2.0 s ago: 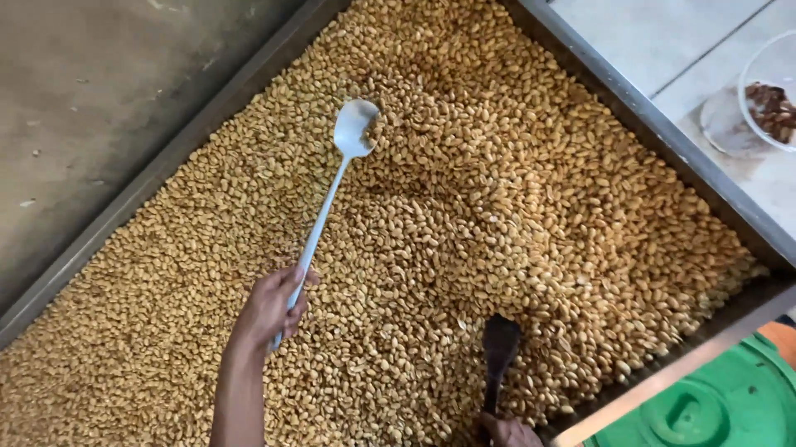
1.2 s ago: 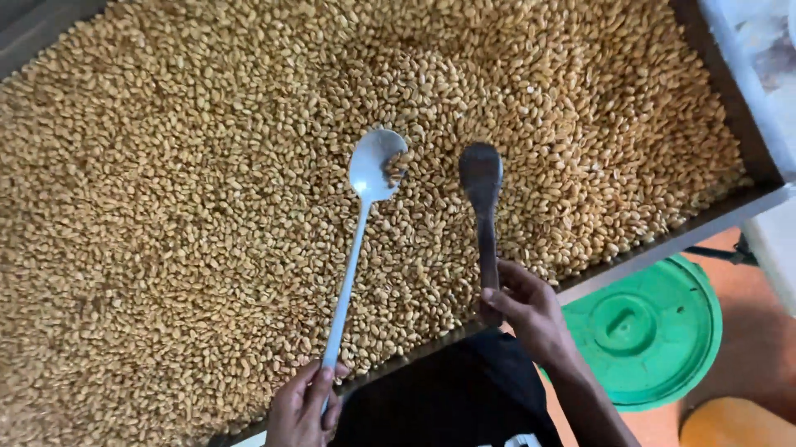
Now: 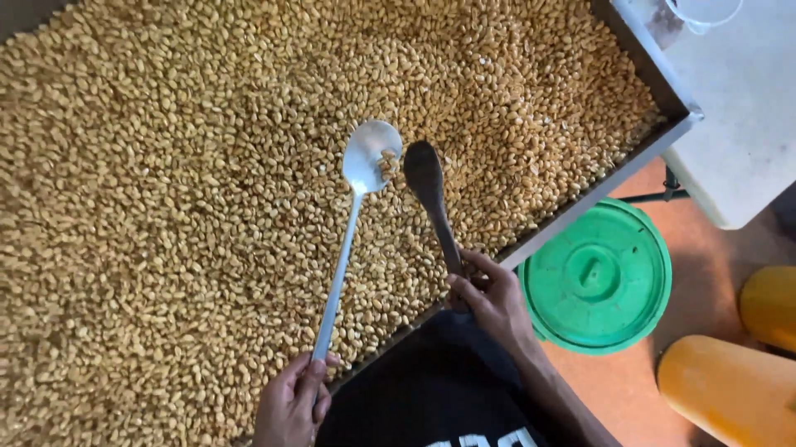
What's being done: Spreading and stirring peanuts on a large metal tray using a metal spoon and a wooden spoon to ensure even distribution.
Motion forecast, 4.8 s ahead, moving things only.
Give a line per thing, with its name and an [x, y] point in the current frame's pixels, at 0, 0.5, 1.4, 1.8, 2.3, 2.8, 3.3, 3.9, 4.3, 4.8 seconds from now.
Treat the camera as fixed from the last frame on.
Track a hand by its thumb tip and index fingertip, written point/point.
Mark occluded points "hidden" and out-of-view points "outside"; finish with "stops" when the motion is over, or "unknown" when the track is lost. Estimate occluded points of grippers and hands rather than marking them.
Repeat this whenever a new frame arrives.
long metal spoon: [351, 226] [355, 227] [348, 231] [347, 231] [352, 232] [355, 242] [355, 255] [343, 257] [330, 251] [336, 256]
dark wooden spoon: [438, 217] [434, 217] [432, 228] [434, 223] [432, 198] [435, 203] [455, 198] [462, 196] [442, 233] [438, 245]
left hand: [319, 355]/[342, 363] [324, 355]/[348, 367] [321, 360]/[344, 367] [323, 359]/[345, 366] [327, 361]/[349, 370] [324, 367]/[347, 373] [303, 385]/[328, 393] [296, 391]/[321, 399] stops
right hand: [447, 273]/[450, 249] [448, 276]/[452, 253] [446, 280]/[447, 260] [448, 281]/[448, 259] [452, 261]/[453, 239] [468, 255]/[467, 235] [515, 221]/[498, 200] [517, 240]/[507, 218] [484, 283]/[477, 262] [478, 293]/[463, 279]

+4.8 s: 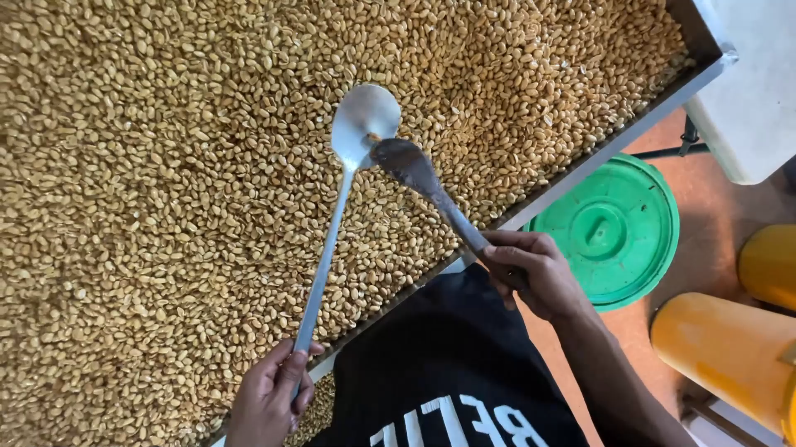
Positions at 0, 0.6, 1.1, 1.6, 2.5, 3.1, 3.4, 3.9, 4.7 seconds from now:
long metal spoon: [337, 217] [336, 230] [301, 231] [354, 214] [660, 5] outside [498, 57] [438, 113] [362, 92]
dark wooden spoon: [445, 205] [475, 164] [492, 189] [440, 227] [552, 198] [605, 150] [689, 66] [675, 68] [688, 74]
left hand: [302, 351]/[325, 356] [307, 352]/[330, 355] [286, 356]/[311, 356] [320, 356]/[341, 356] [570, 103]/[575, 126] outside/[553, 22] [466, 157]/[454, 154] [425, 222]/[411, 207] [376, 217]/[375, 215]
right hand: [487, 254]/[471, 240] [501, 222]/[485, 211] [505, 234]/[494, 227] [489, 282]/[445, 261] [565, 241]/[539, 217] [607, 190]/[596, 174] [685, 118]/[663, 119] [670, 117]/[655, 111] [683, 113]/[665, 121]

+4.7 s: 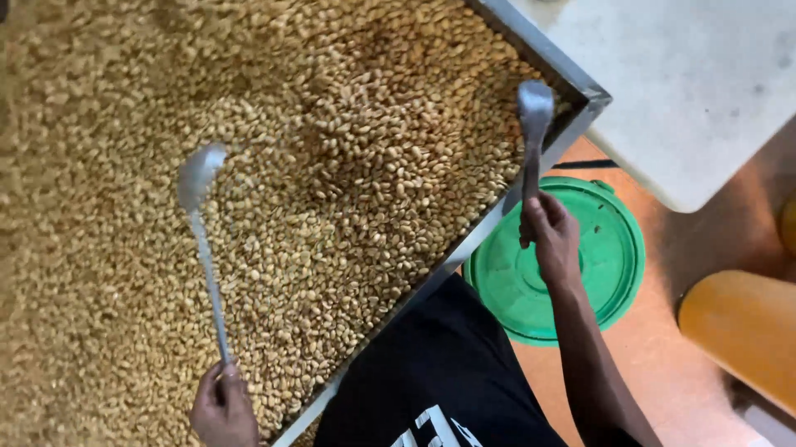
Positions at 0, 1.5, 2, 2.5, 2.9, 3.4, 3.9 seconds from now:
long metal spoon: [204, 246] hidden [240, 321] [338, 201] [347, 210] [347, 216] [342, 226]
dark wooden spoon: [532, 151] [470, 121] [337, 59] [463, 172] [445, 193] [426, 193] [447, 183]
right hand: [531, 199]/[522, 203] [500, 173]/[490, 152] [386, 120]/[373, 102] [507, 212]/[492, 196] [494, 230]/[479, 220] [472, 227]/[459, 216] [500, 221]/[484, 210]

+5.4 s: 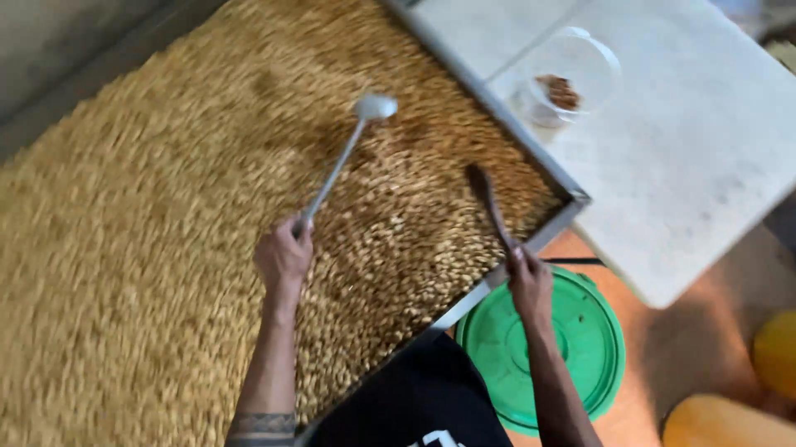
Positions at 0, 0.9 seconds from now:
long metal spoon: [346, 154] outside
dark wooden spoon: [493, 210] [227, 255]
left hand: [306, 223]/[300, 230] outside
right hand: [516, 253]/[505, 263] [259, 281]/[242, 267]

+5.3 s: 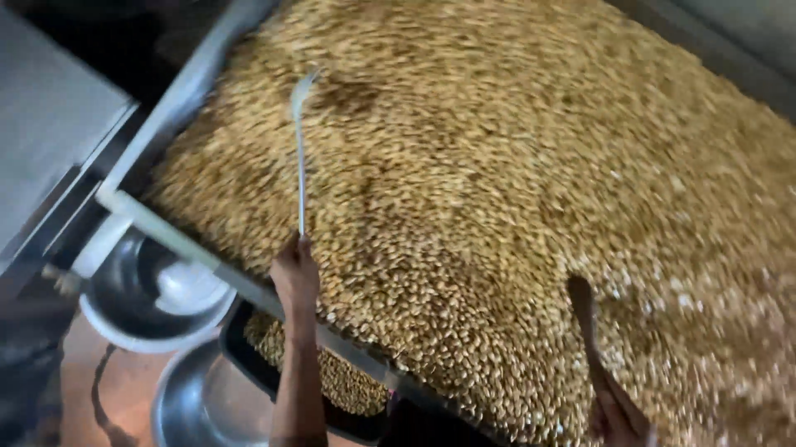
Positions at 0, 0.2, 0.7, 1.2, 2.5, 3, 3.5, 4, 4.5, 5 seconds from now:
long metal spoon: [301, 155] [382, 183] [399, 210] [471, 197] [742, 375] outside [430, 341] [276, 296] [387, 68] [525, 93]
dark wooden spoon: [590, 341] [551, 253] [522, 182] [524, 319] outside outside [661, 433] [603, 364] outside outside
left hand: [302, 237]/[313, 250] [377, 276]/[383, 281] [358, 284]/[353, 278] [407, 267]/[404, 252] [676, 394]/[667, 385] outside [359, 403]/[356, 398] [241, 388]/[237, 379] [365, 125]/[363, 138] [494, 162]/[486, 166]
right hand: [603, 396]/[606, 373] [562, 306]/[559, 281] [511, 233]/[527, 183] [527, 367]/[536, 327] outside unknown

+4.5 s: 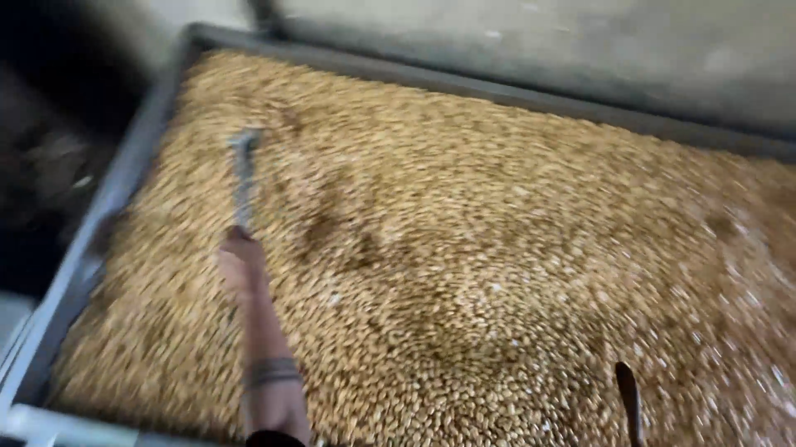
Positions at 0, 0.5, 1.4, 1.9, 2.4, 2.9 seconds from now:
long metal spoon: [243, 181] [366, 161] [740, 281] [591, 272] [344, 217] [368, 296]
dark wooden spoon: [632, 410] outside outside [724, 336] [445, 290] [552, 354]
left hand: [239, 231]/[245, 242] [365, 220]/[364, 225] [699, 331]/[690, 325] [520, 298]/[526, 285] [311, 281]/[300, 288] [384, 371]/[390, 381]
right hand: [519, 365]/[519, 368] outside outside [689, 360]/[679, 357] [448, 320]/[463, 327] [586, 402]/[571, 385]

